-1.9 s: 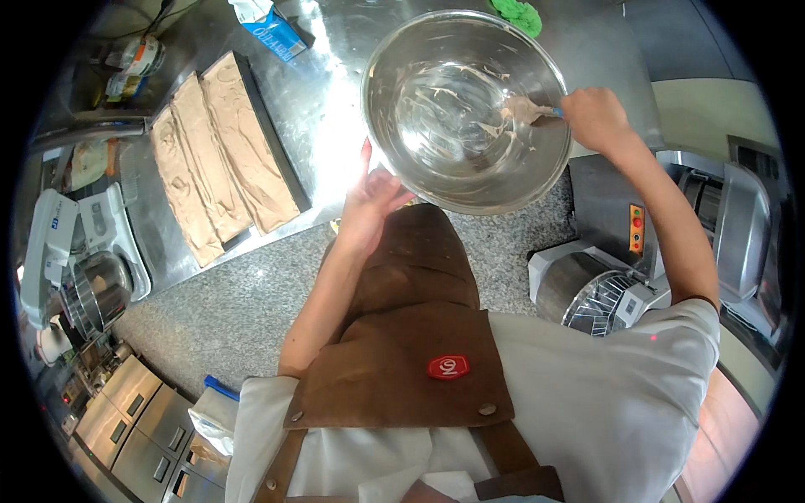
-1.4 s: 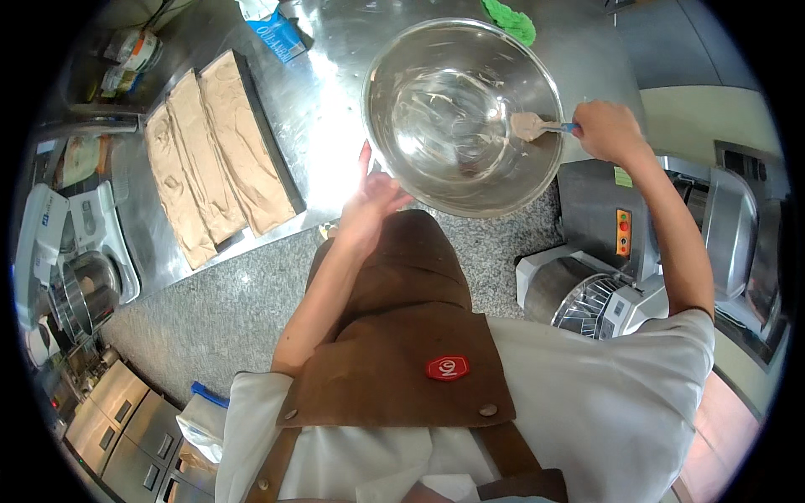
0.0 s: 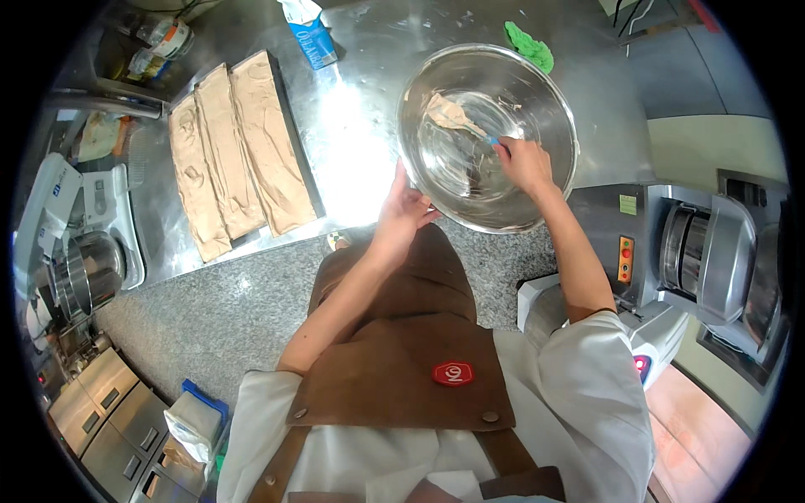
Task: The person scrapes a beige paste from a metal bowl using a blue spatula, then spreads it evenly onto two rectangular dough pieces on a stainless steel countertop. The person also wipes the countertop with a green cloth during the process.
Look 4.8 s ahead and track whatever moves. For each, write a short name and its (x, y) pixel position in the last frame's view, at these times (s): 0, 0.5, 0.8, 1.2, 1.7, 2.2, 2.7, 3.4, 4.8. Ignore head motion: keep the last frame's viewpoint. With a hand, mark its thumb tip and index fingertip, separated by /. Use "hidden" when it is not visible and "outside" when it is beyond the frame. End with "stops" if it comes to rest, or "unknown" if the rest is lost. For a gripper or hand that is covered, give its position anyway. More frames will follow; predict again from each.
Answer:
blue spatula: (478, 131) (472, 129) (473, 128) (479, 114) (423, 90) (342, 131) (287, 147) (265, 170) (190, 169)
long rectangular pan of beige paste: (195, 180) (195, 180) (195, 180) (195, 180) (195, 180) (195, 180) (195, 180) (185, 191) (161, 228)
left hand: (427, 198)/(399, 164) (425, 199)/(397, 165) (426, 200)/(398, 165) (430, 200)/(401, 165) (430, 199)/(410, 166) (334, 254)/(343, 241) (242, 261)/(262, 243) (203, 249)/(228, 250) (160, 278)/(185, 281)
right hand: (498, 146)/(501, 145) (502, 153)/(500, 142) (509, 153)/(508, 141) (524, 137)/(523, 123) (478, 131)/(472, 114) (366, 159)/(362, 152) (307, 172)/(304, 166) (278, 199)/(282, 192) (202, 199)/(203, 183)

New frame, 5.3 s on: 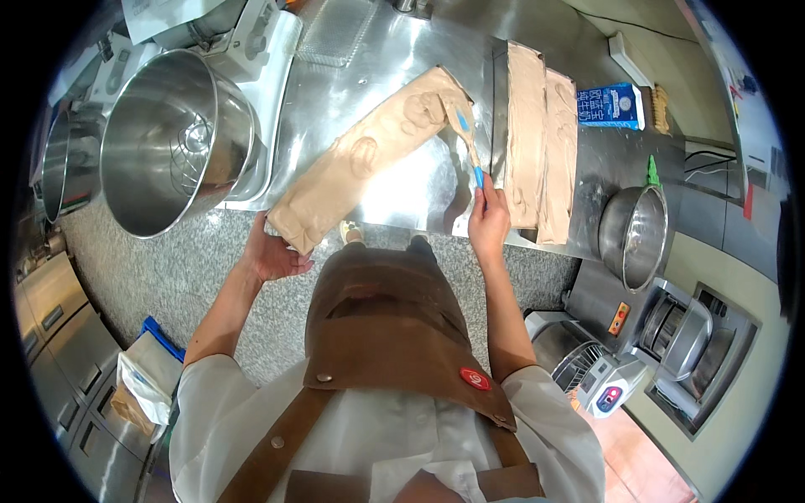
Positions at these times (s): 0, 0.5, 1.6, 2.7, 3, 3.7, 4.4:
blue spatula: (470, 148) (492, 157) (395, 189) (458, 120) (466, 121) (458, 128) (454, 115)
right hand: (480, 191)/(484, 173) (495, 197)/(499, 184) (427, 222)/(423, 202) (474, 158)/(474, 140) (482, 159)/(483, 141) (474, 164)/(474, 148) (459, 144)/(459, 134)

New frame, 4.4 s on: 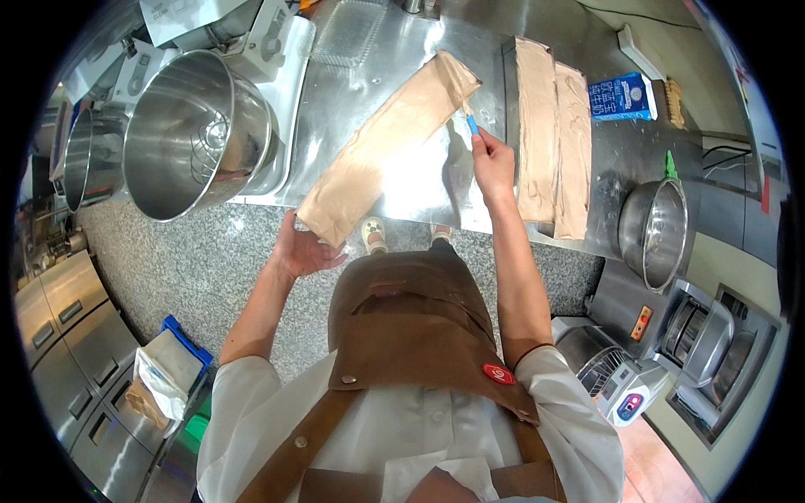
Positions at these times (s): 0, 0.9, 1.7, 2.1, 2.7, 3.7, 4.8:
blue spatula: (465, 109) (466, 115) (464, 108) (467, 109) (460, 130) (457, 124) (462, 129)
right hand: (471, 137)/(471, 128) (478, 151)/(479, 140) (472, 132)/(467, 129) (475, 133)/(466, 132) (465, 145)/(444, 136) (461, 137)/(442, 128) (481, 166)/(480, 149)

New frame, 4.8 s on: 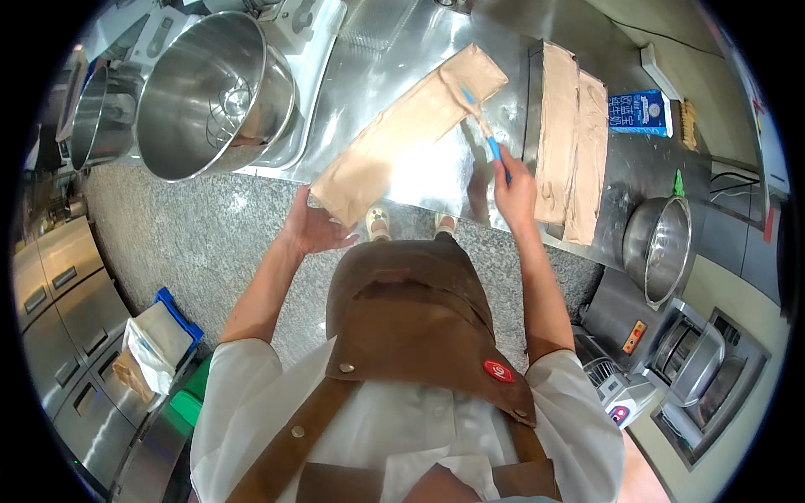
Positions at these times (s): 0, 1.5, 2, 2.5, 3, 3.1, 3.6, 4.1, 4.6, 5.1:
blue spatula: (483, 123) (447, 160) (490, 98) (493, 91) (497, 88) (509, 91) (486, 139) (529, 125) (482, 187) (475, 210)
long rectangular pan of beige paste: (404, 131) (423, 117) (421, 115) (419, 114) (419, 114) (419, 115) (420, 116) (421, 113) (421, 113) (427, 108)
left hand: (308, 184)/(352, 198) (337, 175)/(384, 191) (334, 175)/(381, 191) (335, 176)/(381, 190) (334, 176)/(381, 190) (335, 176)/(381, 189) (334, 176)/(381, 192) (334, 173)/(381, 187) (341, 174)/(387, 189) (355, 177)/(402, 192)
right hand: (499, 162)/(499, 145) (479, 190)/(472, 169) (504, 136)/(505, 118) (509, 128)/(511, 111) (509, 125)/(512, 109) (515, 125)/(519, 108) (495, 181)/(502, 162) (538, 154)/(528, 155) (498, 218)/(487, 211) (500, 244)/(488, 233)

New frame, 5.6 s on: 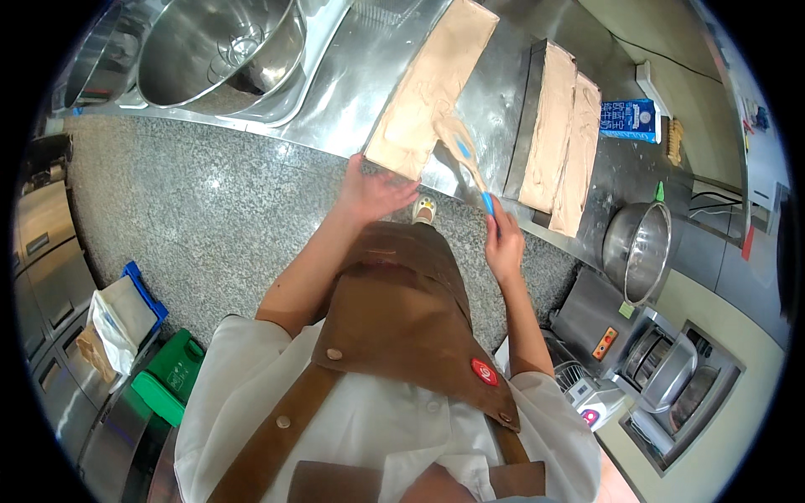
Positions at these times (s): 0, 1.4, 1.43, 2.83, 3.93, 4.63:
blue spatula: (478, 177) (434, 214) (434, 215) (443, 128) (453, 153) (443, 145)
long rectangular pan of beige paste: (433, 86) (443, 90) (443, 90) (449, 96) (425, 106) (423, 104)
left hand: (362, 150)/(403, 167) (410, 170)/(432, 189) (410, 171)/(432, 190) (408, 173)/(461, 180) (336, 171)/(393, 180) (334, 178)/(383, 184)
right hand: (490, 217)/(495, 196) (444, 257)/(449, 237) (442, 258)/(447, 237) (485, 129)/(483, 126) (488, 185)/(480, 164) (484, 169)/(474, 148)

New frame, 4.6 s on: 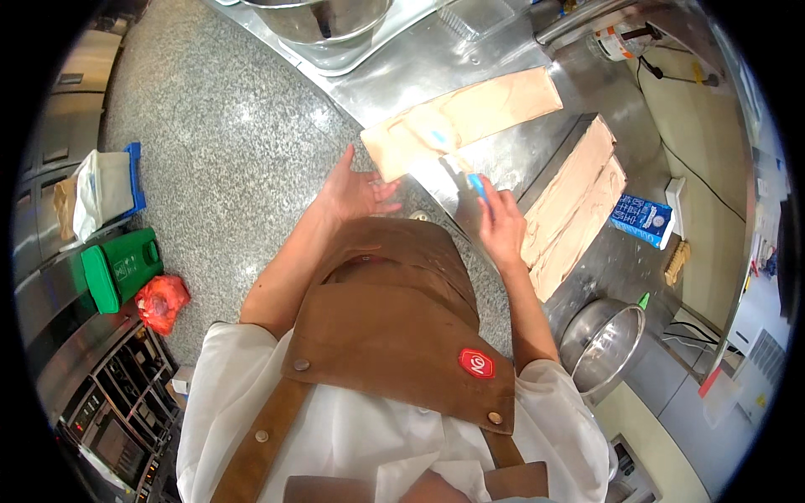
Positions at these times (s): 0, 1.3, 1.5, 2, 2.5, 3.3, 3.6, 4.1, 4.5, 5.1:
blue spatula: (460, 161) (498, 157) (499, 155) (503, 146) (515, 146) (529, 125) (529, 131) (495, 139) (491, 146) (454, 160)
right hand: (487, 199)/(487, 175) (509, 197)/(513, 176) (509, 194)/(513, 174) (508, 185)/(516, 167) (512, 183)/(523, 167) (523, 157)/(533, 145) (516, 163)/(525, 151) (487, 179)/(499, 163) (480, 186)/(491, 169) (455, 202)/(464, 183)

